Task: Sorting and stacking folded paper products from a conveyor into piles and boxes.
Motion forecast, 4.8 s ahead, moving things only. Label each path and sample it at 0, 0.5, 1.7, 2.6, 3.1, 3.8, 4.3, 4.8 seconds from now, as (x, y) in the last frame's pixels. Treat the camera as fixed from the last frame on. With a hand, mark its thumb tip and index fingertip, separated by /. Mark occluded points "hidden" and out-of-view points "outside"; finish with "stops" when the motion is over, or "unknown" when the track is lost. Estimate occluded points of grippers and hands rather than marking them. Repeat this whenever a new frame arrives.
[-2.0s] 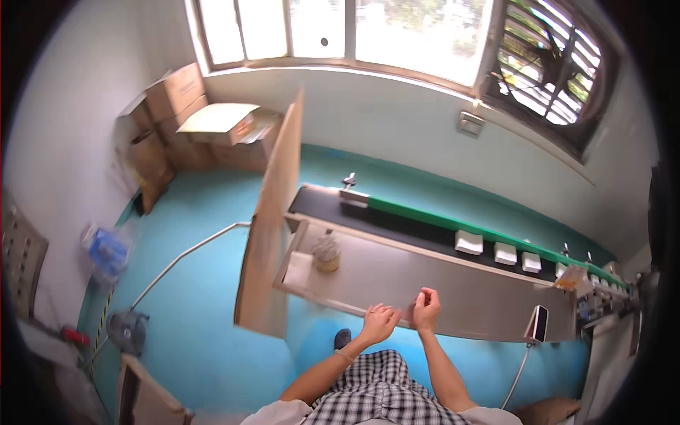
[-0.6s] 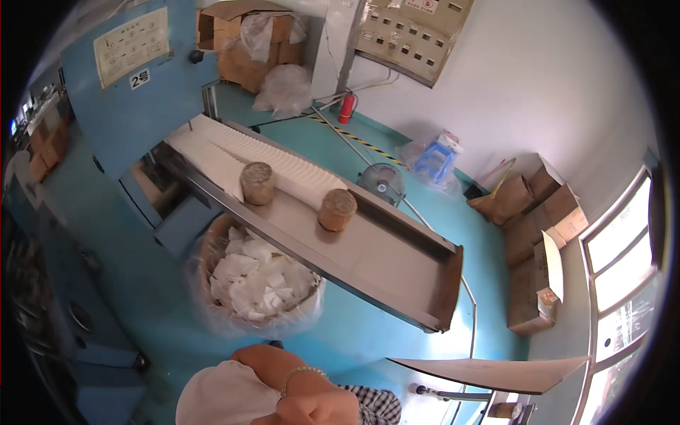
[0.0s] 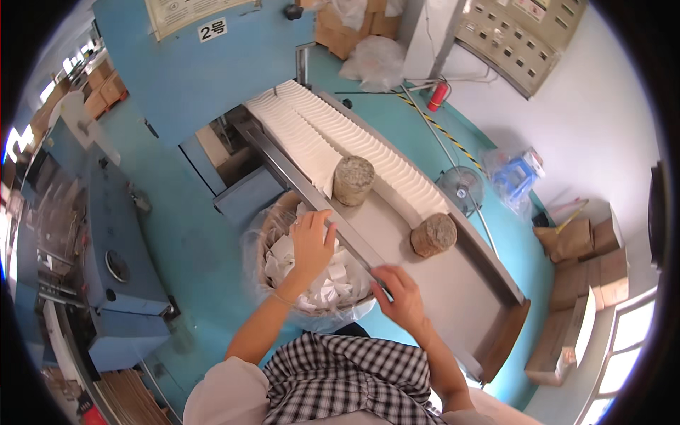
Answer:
grey cylindrical weight: (353, 180) (352, 181) (347, 196) stops
brown cylindrical weight: (432, 235) (432, 235) (440, 240) (510, 312) stops
long row of folded white napkins: (377, 154) (377, 154) (388, 175) (373, 180) (371, 180) (440, 241) (440, 299) (451, 296)
left hand: (336, 228)/(332, 214) (327, 189)/(328, 185) (417, 233)/(433, 223) (356, 142)/(349, 128) (315, 122)/(307, 117) (425, 194)/(400, 167) (415, 270)/(404, 229) (416, 293)/(441, 248)
right hand: (373, 286)/(376, 272) (344, 199)/(358, 159) (424, 256)/(459, 222) (427, 222)/(437, 217) (425, 224)/(439, 217) (477, 281)/(493, 280) (470, 362)/(499, 354) (462, 347)/(499, 319)

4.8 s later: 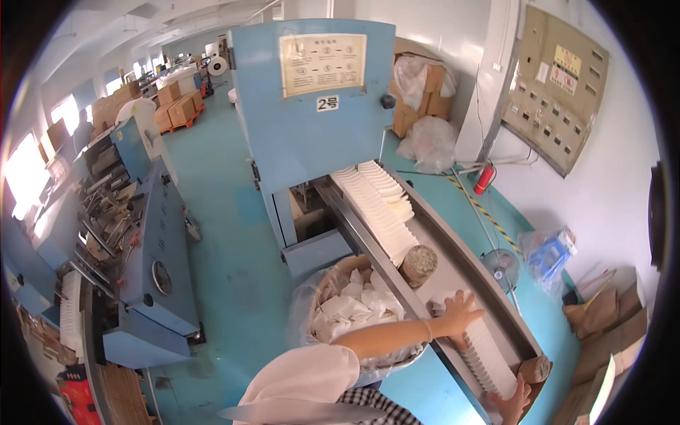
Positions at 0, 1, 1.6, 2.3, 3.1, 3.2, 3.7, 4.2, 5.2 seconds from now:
left hand: (457, 348)/(482, 311) outside unknown

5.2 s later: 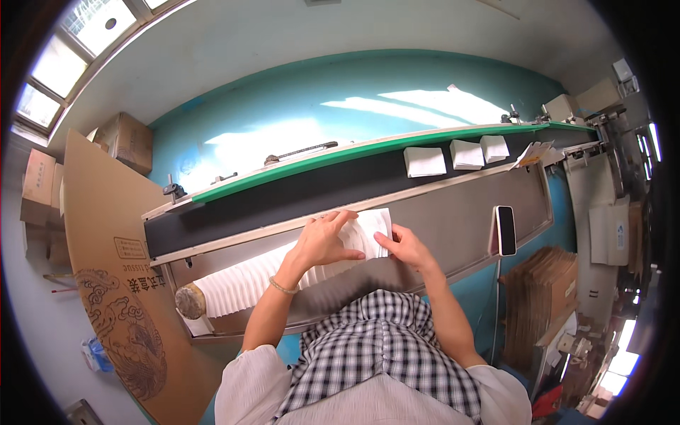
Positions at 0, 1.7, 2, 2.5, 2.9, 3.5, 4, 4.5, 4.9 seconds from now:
long row of folded white napkins: (274, 272) (265, 276) (260, 278) (259, 280) (258, 279) (255, 280) (253, 281) (247, 283) (239, 285)
small white napkin stack: (374, 232) (498, 150) (498, 150) (498, 150) hidden hidden hidden hidden hidden
small white napkin stack: hidden (334, 239) (339, 238) (383, 171) stops
small white napkin stack: hidden hidden hidden (326, 246) (426, 158) stops
small white napkin stack: hidden hidden hidden hidden (325, 244) (438, 157) stops
small white napkin stack: hidden hidden hidden hidden hidden hidden (345, 184) (388, 169) (388, 169)
small white napkin stack: hidden hidden hidden hidden hidden hidden hidden (328, 238) (520, 163)
left hand: (361, 259)/(355, 212) (351, 260)/(340, 214) (349, 255)/(336, 217) (346, 260)/(331, 220) (345, 259)/(328, 222) (340, 262)/(324, 224) (334, 265)/(319, 229) (325, 270)/(310, 234) (319, 271)/(305, 233)
right hand: (376, 229)/(374, 234) (354, 235)/(355, 231) (363, 229)/(362, 230) (351, 236)/(351, 231) (345, 222)/(345, 221) (343, 218)/(344, 218) (359, 205)/(355, 209) (344, 238)/(343, 235) (314, 247)/(319, 239)

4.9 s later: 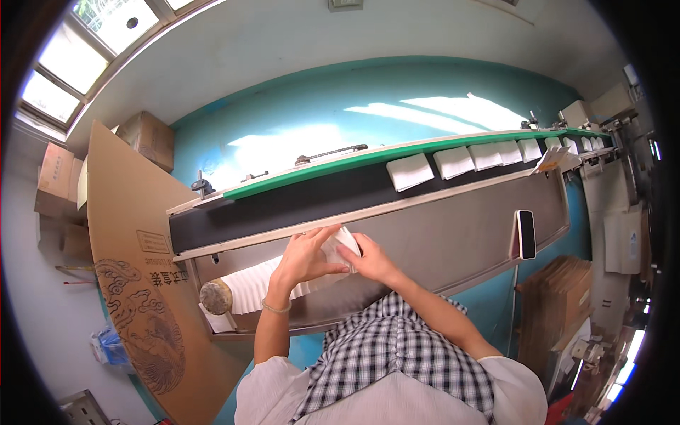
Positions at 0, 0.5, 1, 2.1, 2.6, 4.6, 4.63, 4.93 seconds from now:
small white napkin stack: (342, 244) (522, 175) (522, 175) (522, 175) (522, 175) hidden hidden hidden
small white napkin stack: hidden hidden (371, 198) (492, 187) (492, 187) hidden hidden hidden
small white napkin stack: hidden hidden hidden hidden (343, 254) (494, 158) stops
small white napkin stack: hidden hidden hidden hidden hidden (262, 259) (274, 243) (313, 208)
left hand: (348, 270)/(335, 232) (343, 269)/(330, 233) (338, 270)/(325, 238) (331, 271)/(317, 237) (325, 276)/(311, 243) (308, 281)/(295, 250) (308, 281)/(295, 249) (305, 284)/(292, 245)
right hand: (343, 246)/(347, 239) (355, 224)/(357, 227) (372, 210)/(365, 213) (360, 209)/(356, 216) (339, 241)/(337, 236) (329, 249)/(328, 247) (336, 232)/(334, 232) (302, 260)/(306, 250)

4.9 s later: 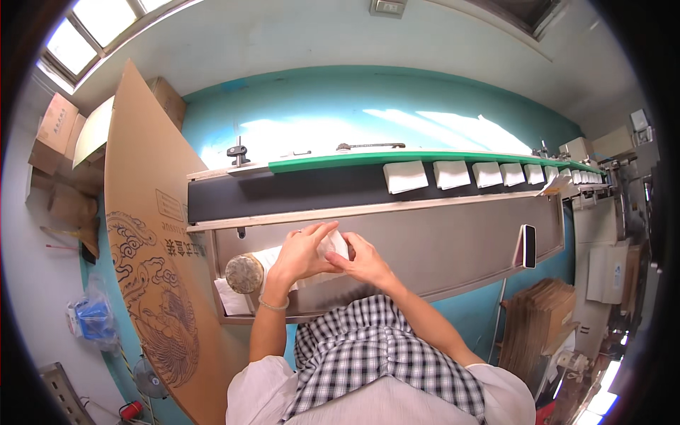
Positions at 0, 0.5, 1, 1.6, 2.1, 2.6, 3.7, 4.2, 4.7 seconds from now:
long row of folded white napkins: (289, 261) (290, 268) (284, 261) (285, 255) (285, 252) (294, 264) (337, 227) stops
small white napkin stack: (336, 246) (451, 168) (451, 168) (451, 168) (451, 168) (451, 168) (451, 168) hidden hidden
small white napkin stack: hidden hidden (336, 253) (435, 174) (435, 174) (435, 174) (435, 174) (435, 174) hidden
small white napkin stack: hidden hidden hidden (329, 248) (515, 170) stops
small white napkin stack: hidden hidden hidden hidden hidden hidden (358, 228) (529, 167) (529, 167)
left hand: (343, 268)/(333, 226) (338, 268)/(326, 233) (331, 271)/(320, 236) (323, 273)/(313, 235) (304, 276)/(289, 260) (315, 285)/(273, 269) (350, 250)/(315, 218) (345, 250)/(315, 218) (348, 251)/(321, 218)
right hand: (340, 243)/(342, 235) (371, 205)/(366, 207) (345, 250)/(344, 247) (333, 250)/(334, 248) (314, 255)/(321, 240) (331, 260)/(329, 252) (348, 231)/(352, 222) (392, 208)/(389, 208) (366, 233)/(362, 233)

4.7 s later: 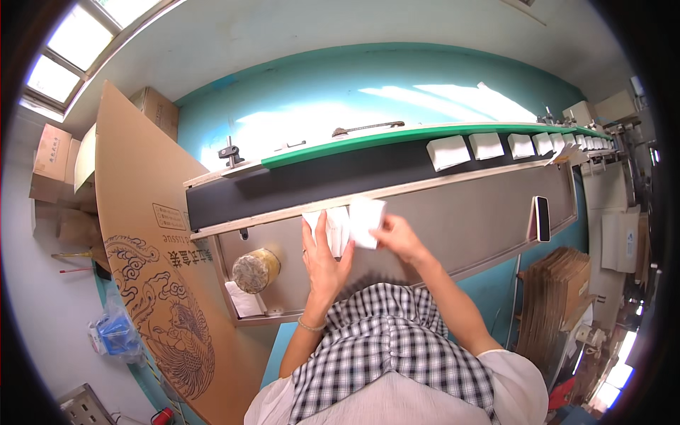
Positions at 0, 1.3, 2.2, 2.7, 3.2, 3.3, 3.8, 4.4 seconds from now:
long row of folded white napkins: (327, 231) (335, 221) (324, 223) (320, 167) (374, 153) stops
small white napkin stack: (367, 221) (549, 141) (549, 141) (549, 141) (549, 141) (549, 141) (549, 141) hidden
small white napkin stack: hidden hidden (344, 221) (447, 146) stops
left hand: (354, 242)/(322, 211) (351, 238)/(320, 214) (348, 238)/(323, 214) (324, 196)/(326, 175) (361, 219)/(355, 200) (369, 237)/(368, 219) (374, 241)/(374, 225) (373, 231)/(367, 219)
right hand: (371, 221)/(367, 220) (381, 201)/(376, 202) (352, 225)/(346, 225) (407, 180)/(412, 177) (431, 184)/(435, 180) (427, 177)/(432, 174) (407, 220)/(408, 217) (409, 225)/(408, 221)

